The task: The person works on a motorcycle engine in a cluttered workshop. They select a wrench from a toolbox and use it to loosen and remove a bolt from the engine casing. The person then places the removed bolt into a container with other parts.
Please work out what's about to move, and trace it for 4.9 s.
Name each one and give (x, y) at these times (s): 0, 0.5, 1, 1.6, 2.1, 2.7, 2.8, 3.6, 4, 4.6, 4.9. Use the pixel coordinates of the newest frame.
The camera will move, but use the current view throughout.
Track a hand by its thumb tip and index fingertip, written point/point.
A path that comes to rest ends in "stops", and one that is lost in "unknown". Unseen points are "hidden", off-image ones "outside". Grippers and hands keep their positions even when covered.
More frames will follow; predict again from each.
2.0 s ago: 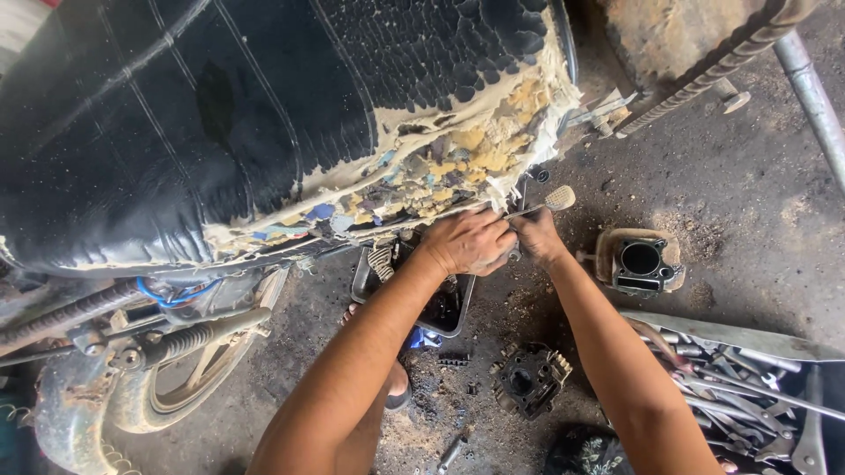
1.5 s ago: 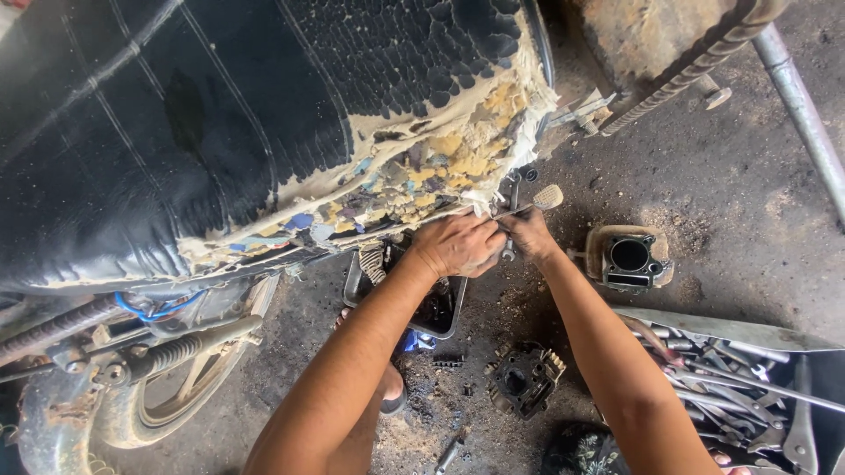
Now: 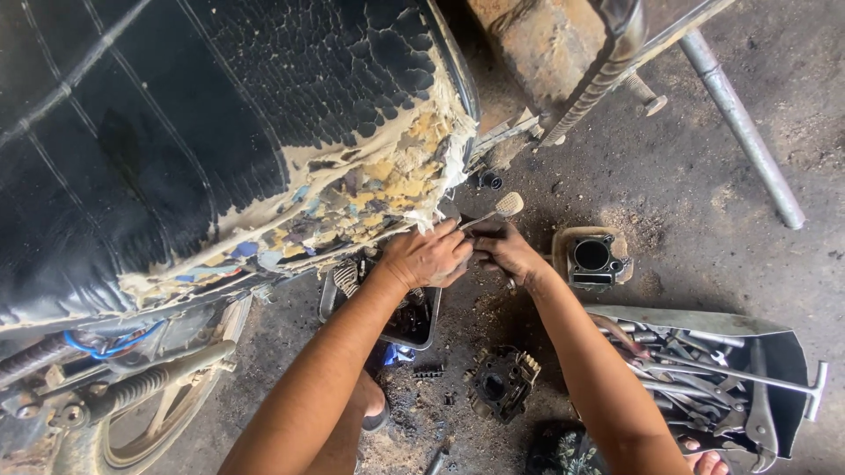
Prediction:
silver combination wrench: (502, 268) (499, 266) (475, 222) (497, 261) (499, 268) (471, 227) (473, 236) (468, 234) (476, 236) (478, 221) (479, 214)
right hand: (473, 241)/(467, 231) (475, 239)/(465, 238) (473, 233)/(474, 231) (468, 229)/(464, 229) (469, 234)/(467, 232) (473, 237)/(467, 220) (474, 245)/(469, 230) (469, 233)/(466, 236) (475, 243)/(469, 242) (471, 237)/(467, 236) (477, 222)/(476, 223)

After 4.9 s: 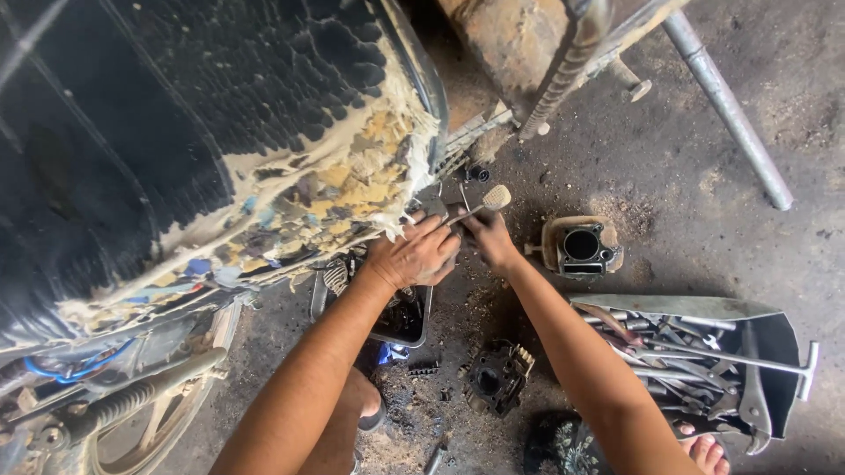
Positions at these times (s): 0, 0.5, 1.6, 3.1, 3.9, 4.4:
silver combination wrench: (467, 207) (462, 201) (468, 211) (479, 221) stops
right hand: (465, 216)/(465, 217) (452, 221)/(449, 207) (455, 220)/(447, 205) (451, 208)/(453, 208) (450, 209)/(453, 207) (454, 217)/(446, 202)

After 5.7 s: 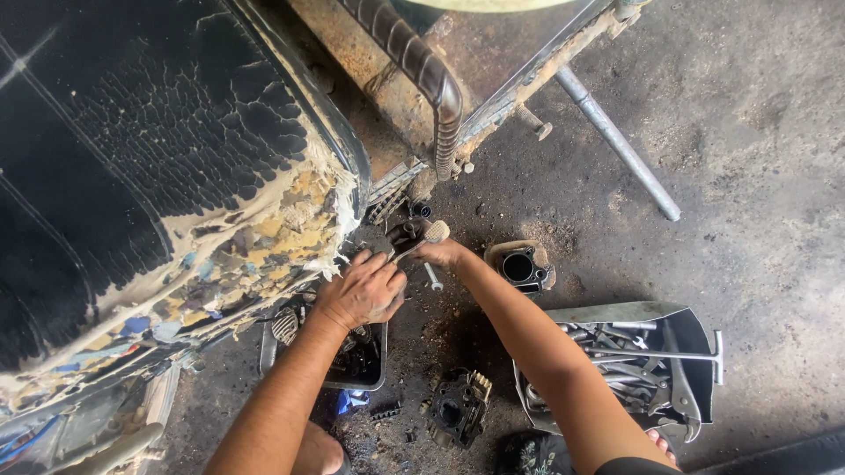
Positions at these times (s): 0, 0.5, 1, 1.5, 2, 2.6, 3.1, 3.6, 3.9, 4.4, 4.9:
silver combination wrench: (424, 260) (423, 265) (399, 262) (396, 266) (431, 282) (438, 298) stops
left hand: (398, 293)/(390, 281) (396, 292)/(389, 280) (391, 295)/(388, 279) (394, 298)/(391, 281) (400, 287)/(393, 275) (371, 392)/(373, 365) outside outside outside unknown
right hand: (398, 251)/(394, 232) (401, 239)/(397, 243) (393, 251)/(370, 258) (385, 251)/(373, 253) (438, 294)/(453, 268) (359, 405)/(369, 370) outside outside outside (391, 443)/(387, 420) outside

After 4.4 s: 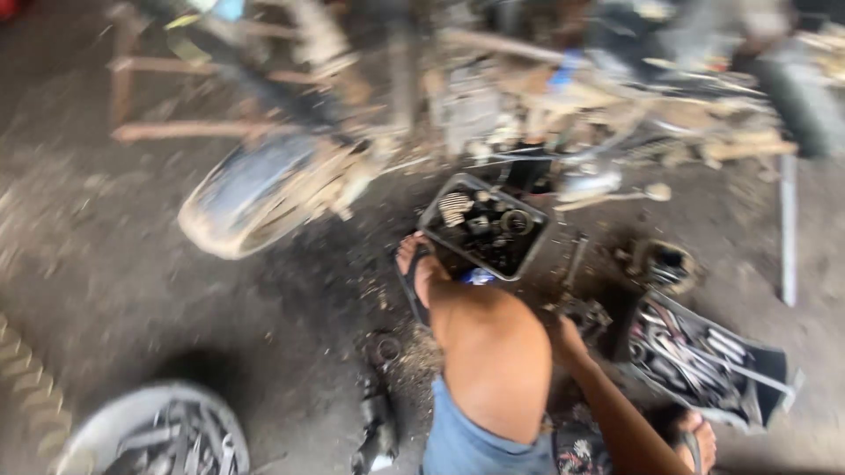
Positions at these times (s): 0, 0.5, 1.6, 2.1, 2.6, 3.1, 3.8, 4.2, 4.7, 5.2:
T-shaped steel socket wrench: hidden hidden (681, 193) (652, 193) (630, 195) (618, 200) (614, 202) (615, 206) (615, 202) (623, 201)
right hand: (524, 316)/(525, 302) (514, 288)/(529, 251) (658, 220)/(655, 221) (621, 193)/(619, 199) (599, 199)/(597, 198) (607, 204)/(609, 194) (606, 207)/(599, 193) (613, 188)/(600, 185) (602, 190)/(597, 192) (611, 194)/(599, 188)

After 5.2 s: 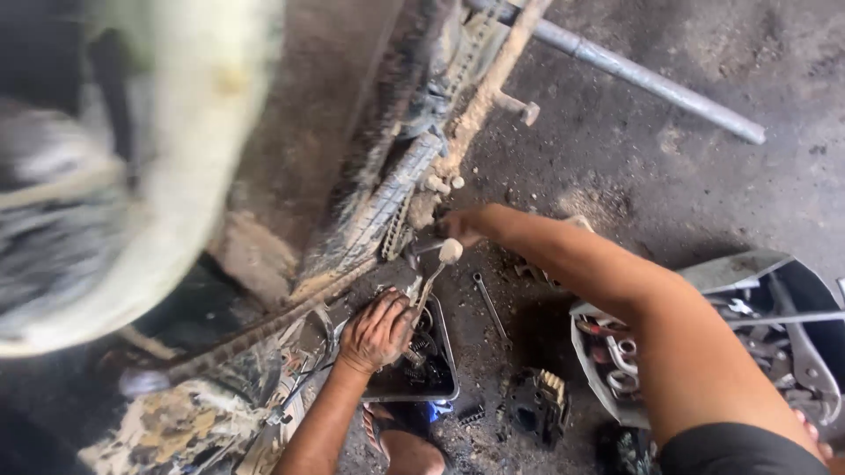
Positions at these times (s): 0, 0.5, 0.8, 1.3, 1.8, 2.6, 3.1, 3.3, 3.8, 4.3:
T-shaped steel socket wrench: (456, 237) (454, 226) (452, 233) (457, 236) (454, 236) (451, 226) (458, 221) (467, 246) (477, 236) (497, 213)
right hand: (449, 222)/(437, 223) (451, 242)/(443, 237) (452, 236)/(441, 229) (466, 237)/(450, 229) (461, 238)/(454, 235) (461, 264)/(452, 250) (461, 239)/(441, 230) (460, 252)/(446, 243) (473, 240)/(471, 240) (484, 268)/(485, 260)

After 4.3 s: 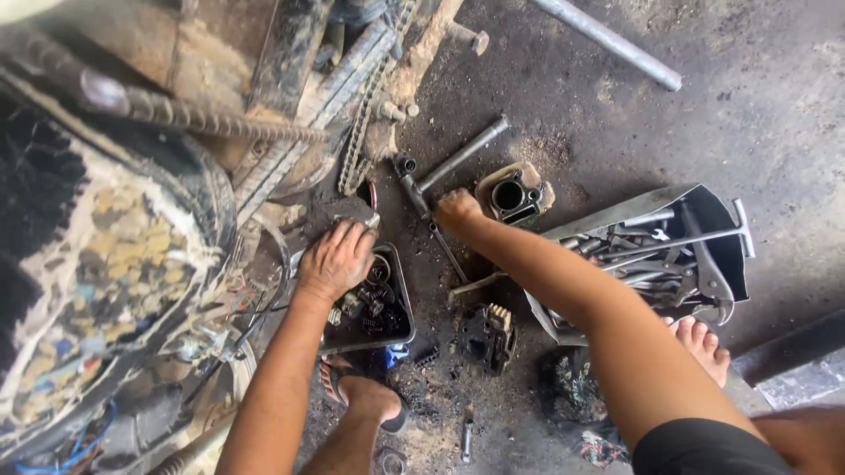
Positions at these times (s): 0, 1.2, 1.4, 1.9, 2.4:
muddy metal pedal lever: (481, 282) (409, 284) (407, 300) (386, 288) (389, 288)
small metal bolt: hidden (460, 307) (451, 310) (428, 338) (431, 315)
left hand: (370, 252)/(370, 234) (435, 325)/(431, 313) (431, 343)/(428, 329) (426, 332)/(419, 317) (428, 330)/(422, 315)
right hand: (443, 218)/(444, 211) (459, 311)/(462, 292) (449, 314)/(453, 296) (430, 340)/(436, 324) (427, 323)/(436, 304)

